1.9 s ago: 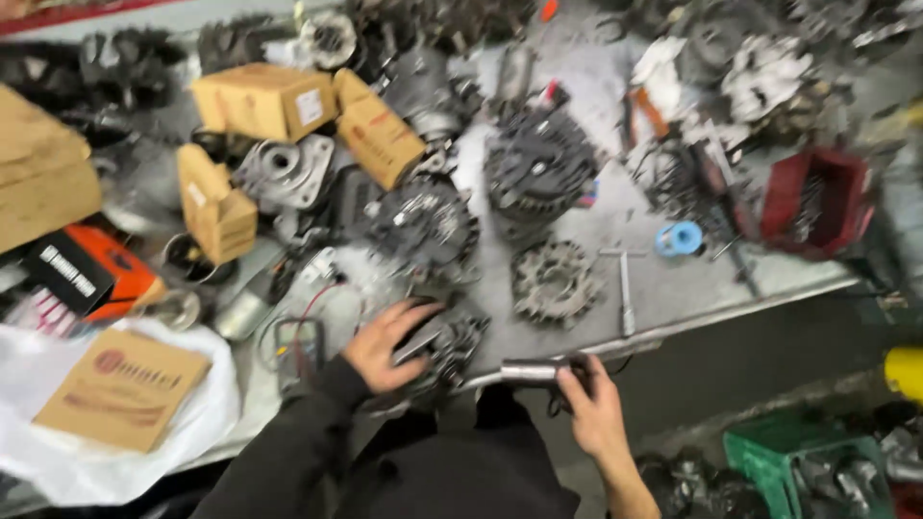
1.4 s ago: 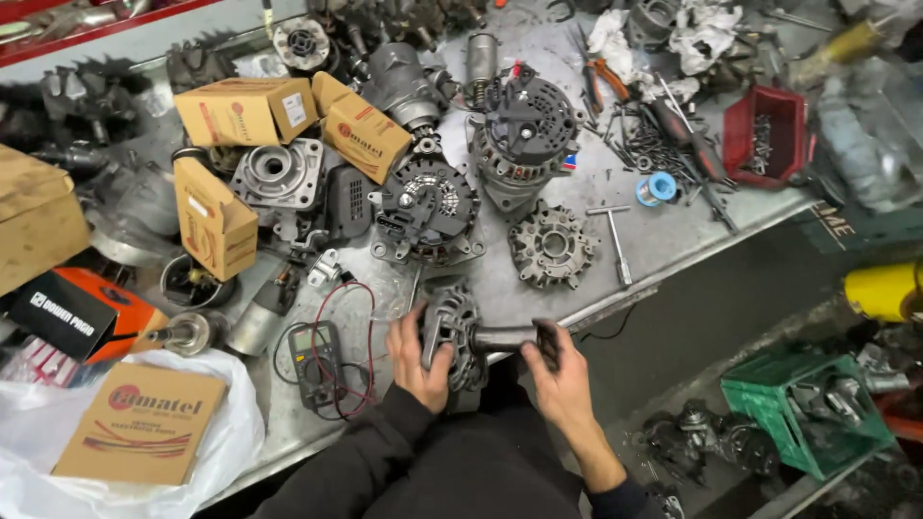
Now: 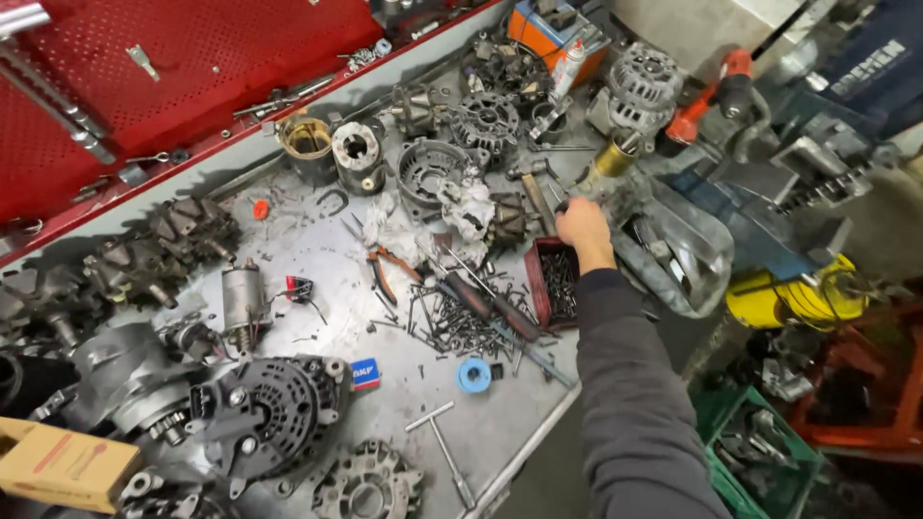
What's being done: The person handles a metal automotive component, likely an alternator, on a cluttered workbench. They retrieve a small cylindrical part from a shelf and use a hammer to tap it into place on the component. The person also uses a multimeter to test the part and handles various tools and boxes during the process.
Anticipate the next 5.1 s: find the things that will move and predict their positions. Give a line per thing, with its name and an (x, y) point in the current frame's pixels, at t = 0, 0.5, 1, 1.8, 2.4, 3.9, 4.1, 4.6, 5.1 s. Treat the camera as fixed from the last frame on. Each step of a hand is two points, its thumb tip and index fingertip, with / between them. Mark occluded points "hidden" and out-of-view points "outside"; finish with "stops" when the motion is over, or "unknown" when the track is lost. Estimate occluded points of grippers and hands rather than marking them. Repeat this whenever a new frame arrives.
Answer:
wooden-handled ball-peen hammer: (539, 199) (548, 190) (571, 434) outside outside outside outside outside outside
right hand: (559, 209)/(567, 203) (566, 213)/(577, 209) (549, 504)/(543, 481) outside outside outside outside outside outside

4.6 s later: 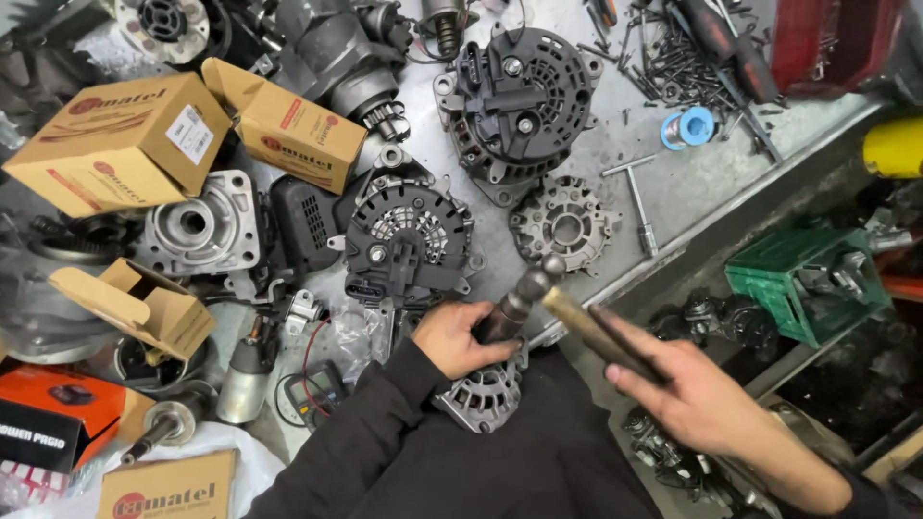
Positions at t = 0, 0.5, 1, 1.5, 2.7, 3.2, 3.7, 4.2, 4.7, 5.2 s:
alternator front housing with rotor: (480, 392) (503, 411) (503, 411) (503, 411) hidden hidden (542, 396) (520, 382) (515, 366) (517, 363)
cylindrical steel socket: (503, 319) (529, 273) (436, 283) (519, 285) hidden (655, 95) stops
wooden-handled ball-peen hammer: (586, 323) (666, 241) (653, 160) (649, 148) stops
left hand: (514, 351)/(494, 325) (559, 322)/(538, 285) (485, 322)/(484, 305) (593, 339)/(576, 299) unknown
right hand: (605, 368)/(593, 299) (675, 298)/(685, 242) (663, 206)/(675, 165) (570, 350)/(557, 311) (637, 268)/(656, 252) unknown

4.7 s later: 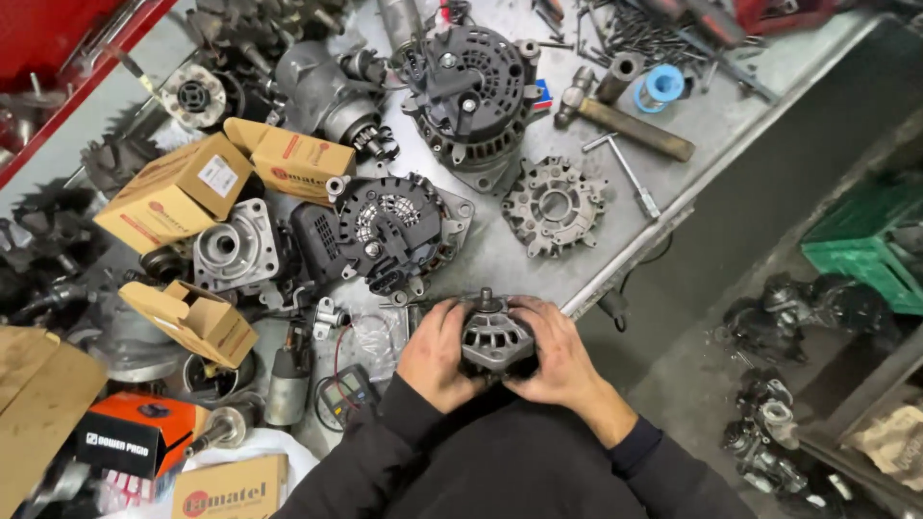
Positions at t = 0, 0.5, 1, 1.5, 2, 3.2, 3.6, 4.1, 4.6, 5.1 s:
alternator front housing with rotor: (493, 340) (495, 330) (491, 327) (499, 344) (507, 321) (484, 299) (486, 307) (501, 304) stops
cylindrical steel socket: (617, 78) (617, 78) (617, 78) (617, 78) (612, 97) (529, 291) (532, 292) (533, 291) (533, 293) (530, 286)
wooden-handled ball-peen hammer: (623, 124) (623, 124) (623, 124) (623, 124) (623, 124) (595, 122) (602, 131) (602, 261) (621, 236) (551, 256)
left hand: (485, 374)/(468, 306) (485, 376)/(487, 303) (481, 378)/(494, 307) (474, 370)/(500, 311) (461, 361)/(500, 315) (525, 311)/(513, 295) stops
right hand: (506, 374)/(513, 311) (508, 382)/(511, 313) (501, 385)/(508, 312) (571, 303)/(568, 234) (594, 105)/(632, 95) (594, 178)/(605, 149) (625, 167)/(637, 146) (623, 261)/(619, 223) (617, 259)/(612, 237) (562, 277)/(569, 241)

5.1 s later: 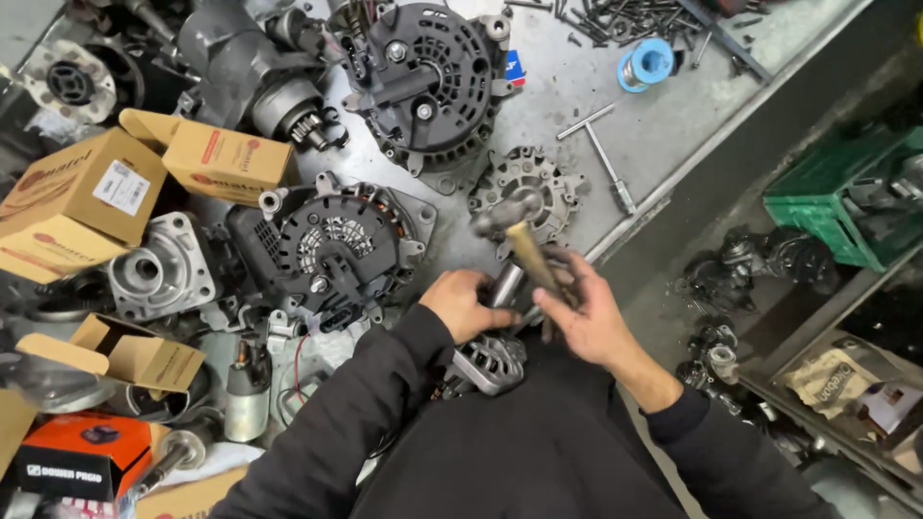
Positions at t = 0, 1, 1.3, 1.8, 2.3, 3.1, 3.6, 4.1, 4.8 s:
cylindrical steel socket: (506, 285) (516, 296) (517, 297) (515, 295) (512, 298) (512, 292) (535, 291) (628, 315) (646, 366)
wooden-handled ball-peen hammer: (531, 259) (627, 254) (609, 270) (648, 260) (612, 270) (567, 241) (604, 235) (700, 275) (723, 337)
left hand: (510, 325)/(494, 298) (507, 323)/(496, 298) (508, 325)/(495, 297) (505, 327)/(496, 297) (504, 329)/(494, 296) (511, 320)/(499, 286) (484, 348)/(478, 302) (448, 413)/(477, 347) (441, 408)/(477, 335)
right hand: (543, 289)/(551, 247) (632, 291)/(638, 255) (624, 297)/(629, 276) (631, 301)/(641, 279) (612, 305)/(614, 287) (545, 293)/(578, 242) (552, 292)/(588, 238) (652, 309)/(683, 262) (671, 361)/(698, 326)

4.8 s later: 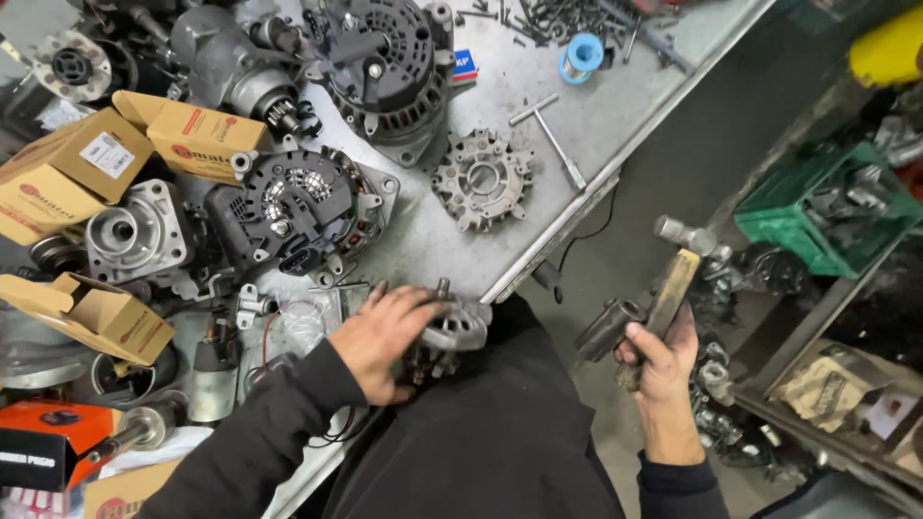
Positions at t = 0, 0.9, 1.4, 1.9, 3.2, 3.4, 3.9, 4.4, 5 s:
cylindrical steel socket: (607, 330) outside outside stops
wooden-handled ball-peen hammer: (671, 291) outside outside outside stops
left hand: (412, 377)/(442, 302) (422, 365)/(441, 314) (411, 365)/(436, 312) (422, 369)/(426, 309) (430, 359)/(436, 307) (425, 357)/(434, 307) (425, 355)/(417, 307) (420, 361)/(420, 303) (415, 376)/(380, 346)
right hand: (632, 326)/(656, 293) (503, 13)/outside outside (494, 334)/(462, 273) (453, 378)/(450, 308) (452, 377)/(450, 308) (451, 372)/(459, 299) (461, 373)/(450, 302) (452, 374)/(459, 299)

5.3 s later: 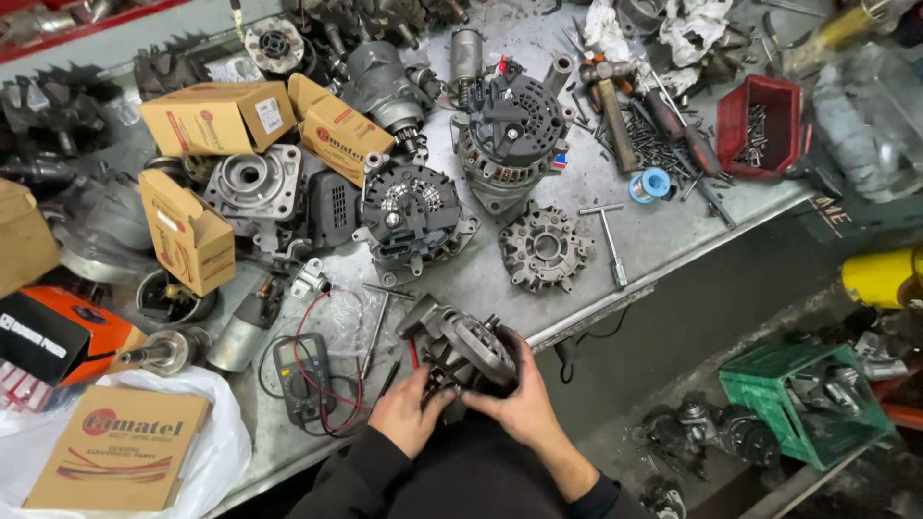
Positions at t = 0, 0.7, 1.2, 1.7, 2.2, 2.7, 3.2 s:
alternator front housing with rotor: (464, 352) (466, 351) (479, 343) (482, 342) (473, 347) stops
left hand: (448, 392)/(426, 373) (459, 395)/(428, 352) (432, 370)/(450, 322) (438, 363)/(429, 302) (442, 394)/(422, 326) (455, 410)/(445, 385) outside/(619, 484)
right hand: (464, 393)/(501, 328) (475, 392)/(505, 338) (517, 372)/(517, 347) (510, 367)/(505, 370) (526, 386)/(516, 406) (561, 450)/(554, 464) (671, 495)/(664, 506)

